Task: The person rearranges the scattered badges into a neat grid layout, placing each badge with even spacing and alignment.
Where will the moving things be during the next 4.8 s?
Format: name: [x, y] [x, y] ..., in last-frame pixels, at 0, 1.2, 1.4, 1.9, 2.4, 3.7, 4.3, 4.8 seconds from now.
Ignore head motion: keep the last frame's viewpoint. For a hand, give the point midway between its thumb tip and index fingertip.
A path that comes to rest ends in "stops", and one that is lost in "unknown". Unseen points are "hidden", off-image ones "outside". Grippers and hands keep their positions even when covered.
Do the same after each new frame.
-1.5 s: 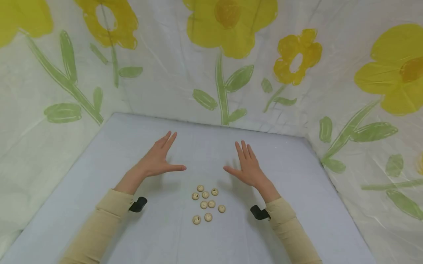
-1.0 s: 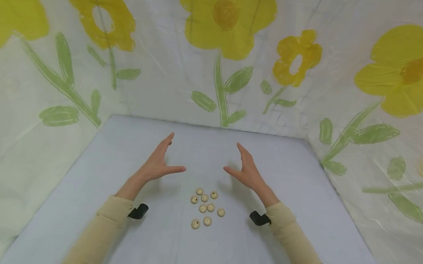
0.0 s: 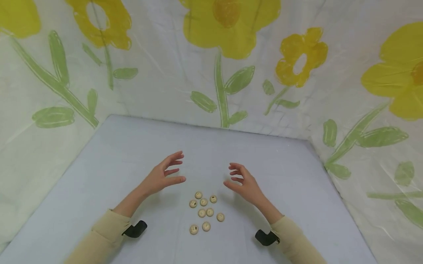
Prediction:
round wooden badge: [220, 217] [220, 217] [220, 217] [220, 216] [220, 216] [218, 194] [213, 178] [207, 166]
left hand: [181, 165] [193, 214] [193, 222] [194, 227] [194, 230] [194, 232] stops
right hand: [224, 173] [217, 208] [216, 211] [216, 216] [216, 218] [215, 196] [210, 179] [204, 167]

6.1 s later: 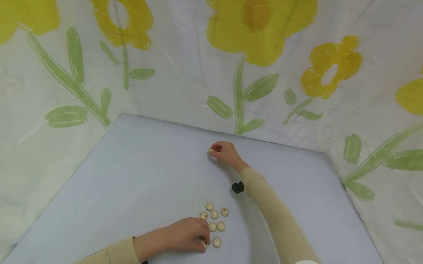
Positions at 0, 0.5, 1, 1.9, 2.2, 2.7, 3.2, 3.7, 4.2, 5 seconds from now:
round wooden badge: [210, 151] [207, 146] [206, 143] stops
right hand: [208, 151] [204, 146] [202, 143] [201, 141] [201, 141] [201, 140] [205, 141] [209, 143] [216, 147] [223, 166]

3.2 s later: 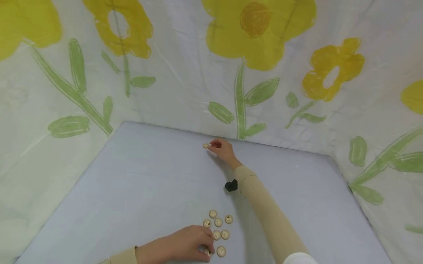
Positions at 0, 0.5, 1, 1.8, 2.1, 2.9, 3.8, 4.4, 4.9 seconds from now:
right hand: [207, 146] [211, 148] [218, 152] [226, 172] [228, 179] [229, 206] [224, 237] [221, 249] [219, 253]

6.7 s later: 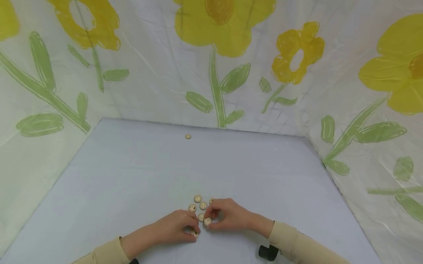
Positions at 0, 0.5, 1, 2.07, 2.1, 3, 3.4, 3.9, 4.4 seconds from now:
round wooden badge: [208, 221] [208, 212] [208, 197] [209, 178] [210, 177] [208, 162] [209, 155] [209, 149] [210, 145]
right hand: [204, 223] [205, 213] [206, 199] [207, 179] [207, 179] [205, 163] [206, 157] [207, 150] [207, 145]

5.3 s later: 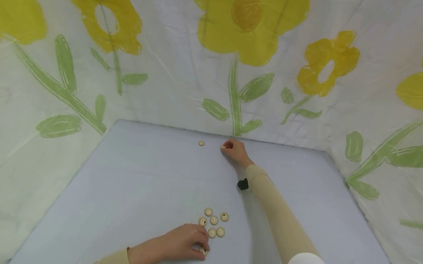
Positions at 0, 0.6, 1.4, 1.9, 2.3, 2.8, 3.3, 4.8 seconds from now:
right hand: [220, 147] [220, 147] [224, 147] [225, 152] [226, 157] [226, 163] [229, 170] unknown

